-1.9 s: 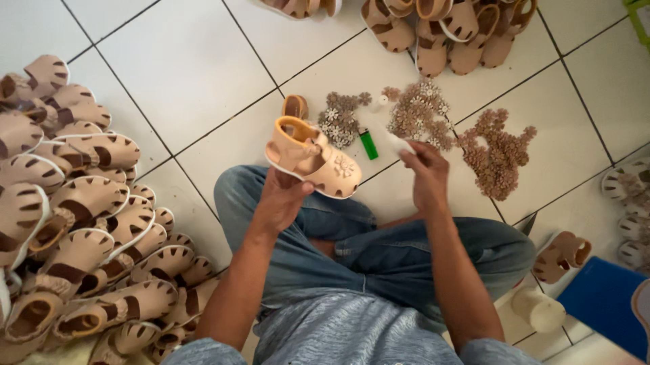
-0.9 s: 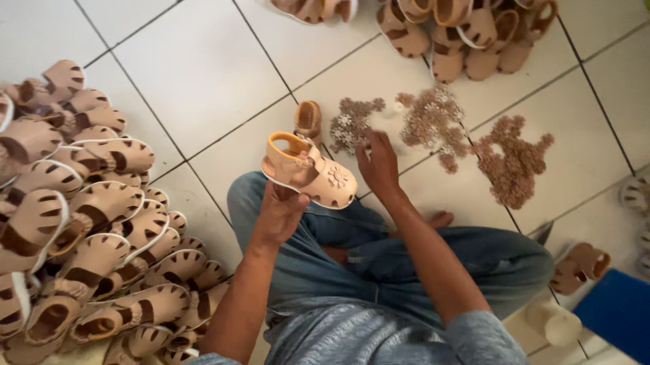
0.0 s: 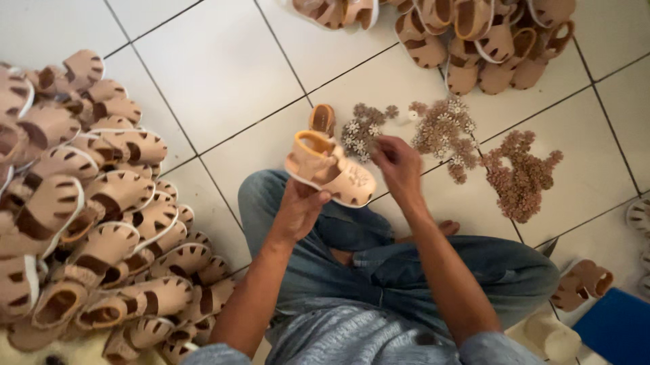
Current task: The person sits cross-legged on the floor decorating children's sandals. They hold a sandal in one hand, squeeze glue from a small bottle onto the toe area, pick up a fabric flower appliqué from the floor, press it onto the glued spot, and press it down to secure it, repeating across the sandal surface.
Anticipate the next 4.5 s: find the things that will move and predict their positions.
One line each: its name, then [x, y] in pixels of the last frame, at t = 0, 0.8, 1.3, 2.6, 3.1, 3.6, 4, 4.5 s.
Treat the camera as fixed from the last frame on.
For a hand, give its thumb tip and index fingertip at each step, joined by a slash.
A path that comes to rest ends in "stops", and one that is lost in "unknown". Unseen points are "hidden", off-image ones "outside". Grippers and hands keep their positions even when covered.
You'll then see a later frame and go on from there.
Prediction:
tan T-strap sandal with flowers: [330, 170] [351, 174] [350, 178] [387, 193] [385, 205] [385, 222] [393, 243] [389, 218]
gray-brown fabric flower: [374, 148] [381, 198] [378, 202] hidden hidden hidden hidden hidden
left hand: [329, 195]/[323, 157] [356, 204]/[346, 164] [356, 207]/[345, 167] [364, 173]/[390, 187] [371, 186]/[391, 196] [381, 200]/[388, 209] [391, 220]/[396, 238] [380, 194]/[391, 208]
right hand: [373, 147]/[377, 138] [387, 201]/[392, 203] [388, 201]/[392, 203] [381, 223]/[383, 214] [370, 233]/[376, 234] [376, 247]/[378, 241] [376, 263]/[379, 263] [375, 239]/[379, 237]

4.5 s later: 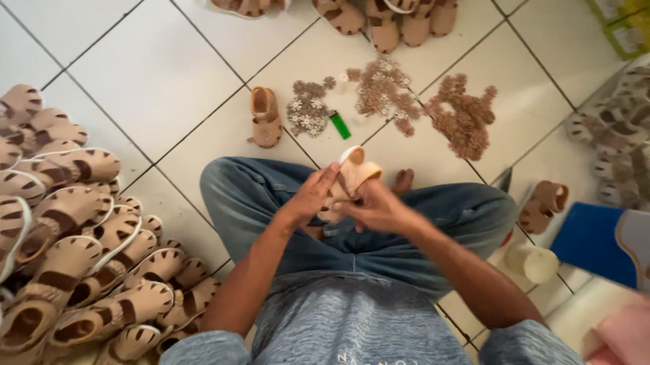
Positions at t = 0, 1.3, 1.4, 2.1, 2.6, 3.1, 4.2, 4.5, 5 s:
tan T-strap sandal with flowers: [347, 185] [343, 150] [344, 153] [342, 153] [346, 160] [345, 164] [310, 153] [316, 152] [324, 146]
small white glue bottle: [363, 122] hidden hidden hidden hidden hidden [373, 123] [385, 130] [415, 180]
gray-brown fabric flower: hidden [342, 169] [343, 172] [338, 171] [338, 179] [337, 181] [294, 170] [302, 170] [309, 166]
left hand: [334, 165]/[349, 178] [316, 140]/[342, 143] [317, 145]/[342, 148] [315, 143]/[343, 144] [319, 147]/[346, 153] [323, 147]/[347, 156] [286, 140]/[321, 139] [291, 140]/[319, 136] [302, 134]/[333, 131]
right hand: [336, 206]/[341, 205] [353, 176]/[353, 166] [351, 181]/[352, 168] [349, 180]/[350, 168] [349, 183]/[351, 173] [351, 184]/[358, 178] [355, 124]/[368, 109] [379, 138]/[386, 131] [423, 186]/[429, 173]

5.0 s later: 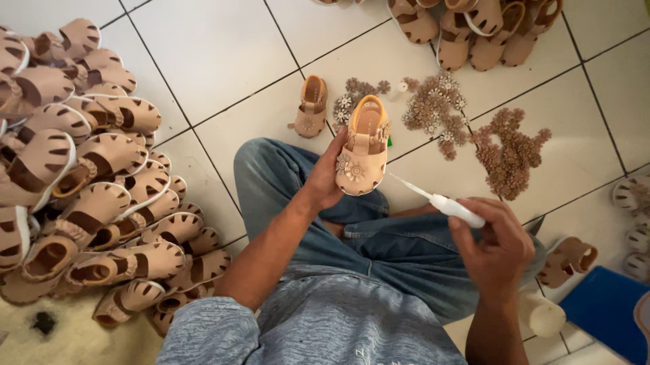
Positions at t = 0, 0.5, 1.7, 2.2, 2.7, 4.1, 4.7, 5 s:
tan T-strap sandal with flowers: [363, 148] [367, 148] [370, 151] [369, 151] [369, 153] [332, 157] [332, 157] [341, 156]
small white glue bottle: [454, 210] [435, 214] [437, 217] [430, 214] [431, 214] [409, 141] stops
gray-brown fabric flower: [343, 164] [347, 166] [349, 169] [347, 170] [347, 170] [311, 173] [312, 172] [324, 171]
left hand: [344, 131]/[376, 135] [347, 131]/[377, 137] [350, 135]/[380, 141] [348, 135]/[381, 142] [347, 136]/[381, 143] [315, 147]/[340, 143] [318, 146]/[341, 144] [323, 144]/[350, 143]
right hand: [457, 216]/[467, 205] [441, 216]/[453, 205] [443, 218]/[456, 206] [437, 218]/[449, 207] [438, 217]/[450, 206] [391, 143]/[402, 133] [489, 156]/[490, 160] [482, 151]/[496, 148]

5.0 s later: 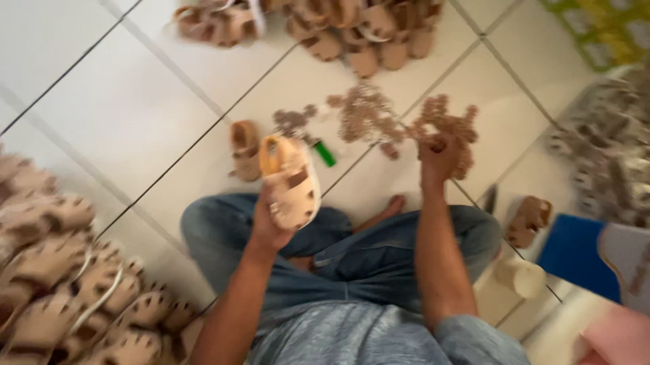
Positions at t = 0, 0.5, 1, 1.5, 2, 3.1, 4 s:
tan T-strap sandal with flowers: [289, 185] [307, 179] [311, 179] [314, 180] [314, 183] [324, 191] [338, 222]
gray-brown fabric flower: [277, 204] [295, 197] [304, 199] [309, 202] [308, 203] [309, 210] [317, 232]
brown fabric flower: [437, 145] [373, 195] [348, 194] [341, 198] [336, 203] [338, 215] [336, 247]
left hand: [268, 179]/[295, 169] [286, 170]/[314, 160] [287, 168]/[321, 162] [289, 169]/[319, 161] [289, 170]/[321, 164] [305, 171]/[335, 175] [330, 193]/[353, 204]
right hand: [422, 137]/[433, 129] [373, 191]/[370, 186] [356, 198]/[349, 196] [353, 197]/[350, 202] [344, 203]/[346, 206] [350, 214]/[345, 188] [337, 252]/[335, 251]

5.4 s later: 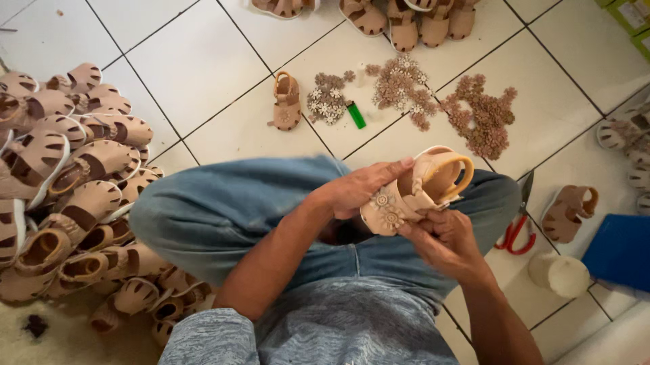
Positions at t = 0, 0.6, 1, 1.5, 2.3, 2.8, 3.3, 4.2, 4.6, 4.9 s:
tan T-strap sandal with flowers: [414, 193] [399, 152] [482, 137] [581, 119] stops
small white glue bottle: [380, 117] [380, 117] [380, 117] [380, 117] [380, 117] [380, 117] [380, 117] [429, 142] [435, 147] [414, 136]
plain tan sandal with ruched strap: [569, 213] [569, 213] [569, 213] [569, 213] [439, 141] [308, 129] [287, 131] [351, 117] stops
left hand: [404, 161]/[421, 182] [377, 137]/[394, 144] [395, 138]/[406, 146] [359, 144]/[365, 150] [400, 120]/[418, 125] [279, 109]/[315, 112] [259, 121]/[299, 116] [321, 106]/[356, 107] [331, 106]/[362, 104] [329, 106]/[360, 101]
right hand: [404, 228]/[400, 223] [418, 171]/[439, 150] [477, 141]/[482, 138] [610, 138]/[624, 133] [452, 148]/[460, 139] [409, 127]/[413, 113] [376, 149]/[398, 137] [440, 160]/[442, 147] [446, 168]/[454, 150] [425, 158]/[432, 140]

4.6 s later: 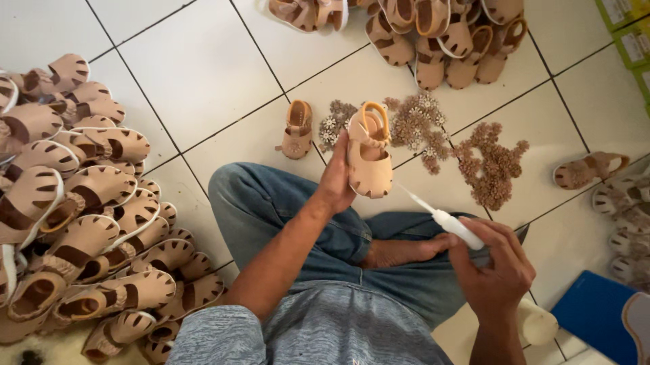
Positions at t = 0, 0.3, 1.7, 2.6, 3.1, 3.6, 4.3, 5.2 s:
small white glue bottle: [456, 229] [439, 224] [445, 196] [443, 188] [411, 160] [433, 191] [427, 220] [413, 214]
plain tan sandal with ruched strap: [370, 152] [369, 153] [350, 148] hidden hidden hidden hidden hidden
tan T-strap sandal with one flower: [297, 130] [297, 130] [297, 130] [297, 128] [365, 160] [360, 164] [352, 147] [349, 149]
left hand: [343, 134]/[376, 135] [341, 135]/[375, 133] [318, 139]/[337, 121] [307, 139]/[299, 125] [317, 155]/[317, 124] [335, 141]/[378, 149] [324, 142]/[356, 128] [321, 148]/[347, 131]
right hand: [458, 234]/[470, 221] [440, 227]/[452, 214] [463, 205]/[450, 195] [452, 200]/[445, 189] [420, 169]/[411, 151] [444, 203]/[437, 185] [433, 224]/[444, 212] [420, 221]/[431, 210]

